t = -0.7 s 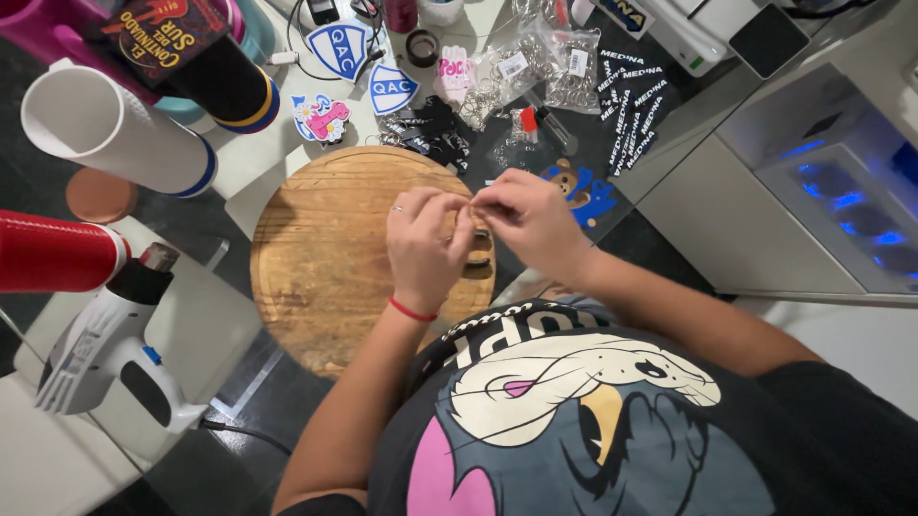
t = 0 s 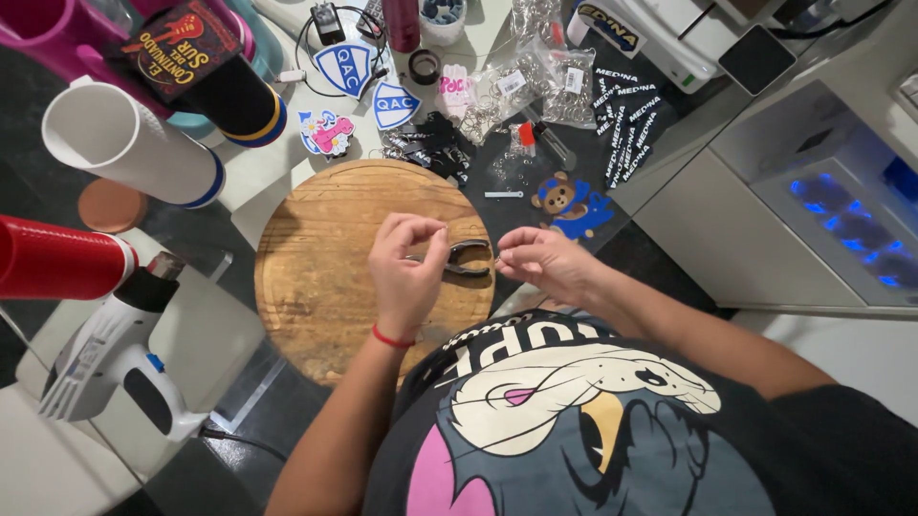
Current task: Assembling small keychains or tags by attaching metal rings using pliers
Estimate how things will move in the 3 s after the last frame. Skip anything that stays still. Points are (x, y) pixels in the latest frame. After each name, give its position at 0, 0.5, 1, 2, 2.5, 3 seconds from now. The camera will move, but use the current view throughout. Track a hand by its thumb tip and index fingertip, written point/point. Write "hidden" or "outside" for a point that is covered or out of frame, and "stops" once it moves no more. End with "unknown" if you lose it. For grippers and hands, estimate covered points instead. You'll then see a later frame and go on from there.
small metal keychain ring piece: (496, 261) (501, 231) (508, 229) (525, 236) (529, 241) (526, 227)
left hand: (443, 231)/(443, 228) (477, 222)/(475, 216) (483, 225)/(482, 222) (514, 232)/(512, 234) (519, 239)/(513, 238) (512, 226)/(514, 230)
right hand: (502, 259)/(502, 245) (513, 230)/(526, 209) (511, 229)/(542, 212) (536, 234)/(603, 202) (535, 238)/(601, 203) (535, 231)/(557, 189)

